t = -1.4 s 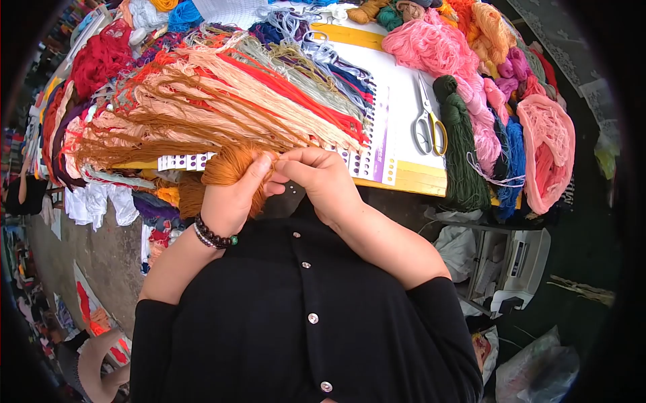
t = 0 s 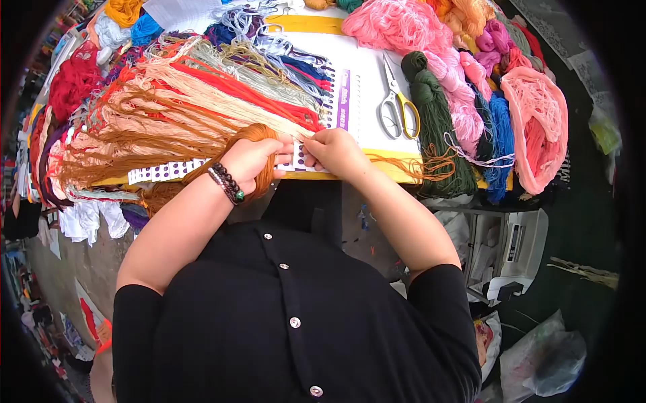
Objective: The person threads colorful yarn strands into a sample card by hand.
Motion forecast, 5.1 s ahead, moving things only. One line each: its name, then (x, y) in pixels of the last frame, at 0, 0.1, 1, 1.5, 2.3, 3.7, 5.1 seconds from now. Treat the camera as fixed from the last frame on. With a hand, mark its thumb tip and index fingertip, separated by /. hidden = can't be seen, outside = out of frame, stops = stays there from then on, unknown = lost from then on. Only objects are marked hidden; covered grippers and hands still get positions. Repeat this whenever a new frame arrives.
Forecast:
orange-brown yarn bundle: (250, 141) (254, 140) (259, 141) (152, 146) (192, 171) (263, 140) (201, 144)
orange-brown yarn strands: (406, 166) (406, 165) (402, 166) (214, 122) hidden hidden hidden
orange-brown yarn strands: hidden hidden hidden hidden hidden (415, 165) (259, 128)
left hand: (284, 142)/(291, 141) (294, 140)/(297, 138) (308, 156)/(313, 139) (117, 84)/(129, 72) (222, 183)/(236, 148) (301, 143)/(308, 143) (199, 97)/(211, 81)
right hand: (308, 143)/(308, 156) (309, 143)/(310, 156) (322, 138)/(320, 137) (311, 147)/(312, 145) (222, 175)/(218, 179) (324, 150)/(322, 159) (326, 149)/(326, 145)

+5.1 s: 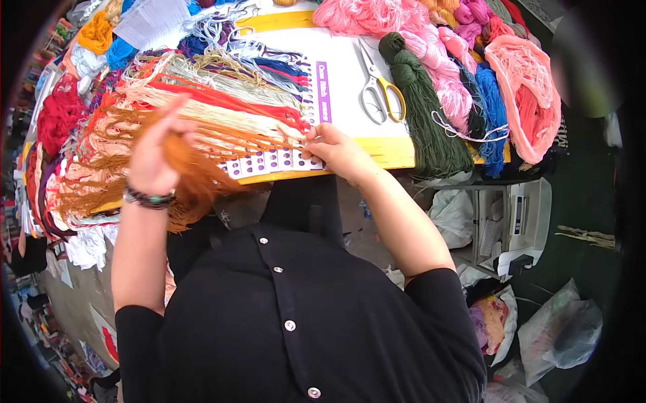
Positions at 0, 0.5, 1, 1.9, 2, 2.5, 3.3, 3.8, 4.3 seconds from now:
orange-brown yarn bundle: (184, 159) (180, 175) (184, 182) (162, 211) (150, 211) (186, 186) (262, 141) (259, 137) (186, 164)
orange-brown yarn strands: hidden hidden hidden (275, 193) (350, 173) (474, 160) (420, 163) (418, 167) (239, 139)
left hand: (174, 114)/(184, 96) (210, 179)/(222, 148) (211, 191)/(227, 155) (134, 185)/(139, 163) (103, 190)/(102, 167) (189, 174)/(209, 160) (308, 152)/(307, 145) (309, 136)/(310, 132) (177, 115)/(184, 96)
right hand: (310, 145)/(309, 141) (227, 172)/(228, 171) (219, 175)/(217, 187) (411, 119)/(394, 115) (500, 109)/(491, 112) (402, 122)/(398, 116) (318, 147)/(318, 157) (327, 144)/(325, 143) (314, 150)/(317, 146)

